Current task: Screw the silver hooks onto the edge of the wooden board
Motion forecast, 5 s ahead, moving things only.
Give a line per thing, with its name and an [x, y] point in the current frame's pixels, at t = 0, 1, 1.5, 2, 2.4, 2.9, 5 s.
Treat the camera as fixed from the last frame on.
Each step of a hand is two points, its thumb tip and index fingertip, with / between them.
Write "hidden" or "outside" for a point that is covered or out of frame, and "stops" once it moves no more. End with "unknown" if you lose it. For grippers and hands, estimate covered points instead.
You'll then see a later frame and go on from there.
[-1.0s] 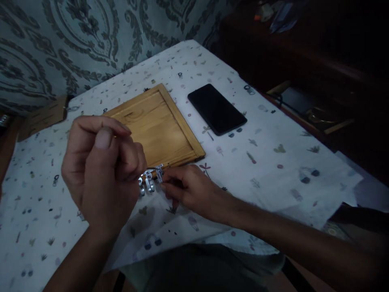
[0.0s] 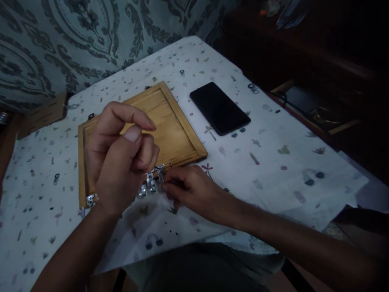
yellow and black screwdriver: hidden [98, 189] [117, 210] [115, 217] hidden hidden [205, 135]
left hand: [147, 126]/[151, 133] [89, 194]/[100, 193] [95, 218]/[103, 220] [80, 225]/[90, 223] [32, 181]/[52, 181] [21, 204]/[50, 202] unknown
right hand: [163, 187]/[170, 198] [164, 182]/[164, 180] [162, 187]/[155, 171] [162, 187]/[156, 169] [136, 190]/[133, 170] [112, 205]/[126, 211] unknown

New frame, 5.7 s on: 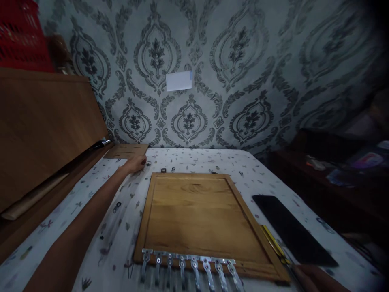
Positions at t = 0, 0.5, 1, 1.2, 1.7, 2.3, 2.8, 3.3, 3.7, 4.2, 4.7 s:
silver hook: hidden [148, 163] [146, 163] [166, 186] outside outside [251, 284] [249, 281] stops
left hand: [147, 165]/[147, 161] [147, 162]/[147, 158] [148, 156]/[148, 154] [162, 182]/[162, 182] outside outside [234, 263]/[236, 271] [232, 261]/[246, 269] [231, 265]/[248, 275] [230, 264]/[251, 272] [227, 265]/[242, 277]

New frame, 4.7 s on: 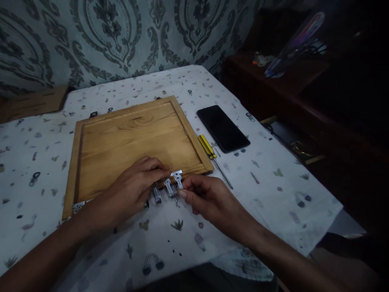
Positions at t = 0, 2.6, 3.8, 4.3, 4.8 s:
yellow and black screwdriver: [212, 156] [212, 156] [237, 135] [209, 145] [206, 145]
left hand: [158, 179]/[173, 182] [162, 189]/[181, 181] [162, 186]/[178, 181] stops
right hand: [177, 191]/[185, 199] [193, 190]/[188, 193] [194, 159]/[194, 158] [186, 164]/[184, 168] [186, 161]/[187, 169]

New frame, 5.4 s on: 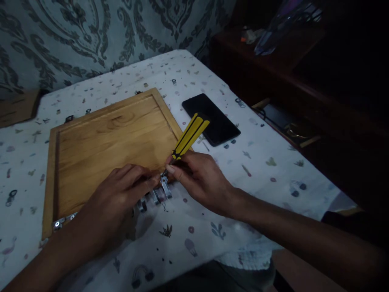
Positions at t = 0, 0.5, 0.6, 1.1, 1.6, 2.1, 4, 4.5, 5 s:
yellow and black screwdriver: [186, 142] [189, 141] [188, 141] [198, 133] [172, 145] [178, 139] [191, 154] [203, 155] [235, 135]
right hand: [167, 165]/[171, 174] [168, 167]/[171, 172] [169, 167]/[171, 173] [170, 164]/[175, 169] [166, 175]/[176, 182] [169, 170]/[173, 176] [165, 178]/[173, 181] [174, 161]/[179, 140] [239, 70]/[240, 128]

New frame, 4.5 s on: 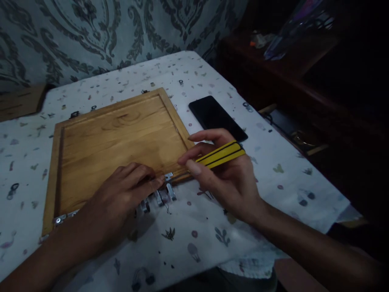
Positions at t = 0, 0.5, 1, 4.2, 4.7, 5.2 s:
yellow and black screwdriver: [214, 158] [254, 140] [230, 147] hidden hidden hidden
right hand: [183, 163]/[188, 142] [265, 71]/[261, 132] [204, 94]/[197, 162] unknown

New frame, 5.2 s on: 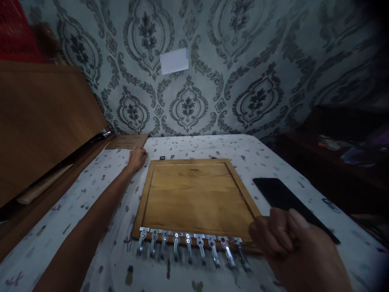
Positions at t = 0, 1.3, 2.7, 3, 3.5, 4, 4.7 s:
yellow and black screwdriver: hidden [299, 244] [310, 237] [308, 239] hidden hidden hidden
right hand: [292, 203]/[287, 249] [299, 212]/[295, 259] [298, 207]/[306, 256] [288, 207]/[319, 256] [307, 208]/[321, 256] [336, 212]/[318, 256] [319, 208]/[334, 263]

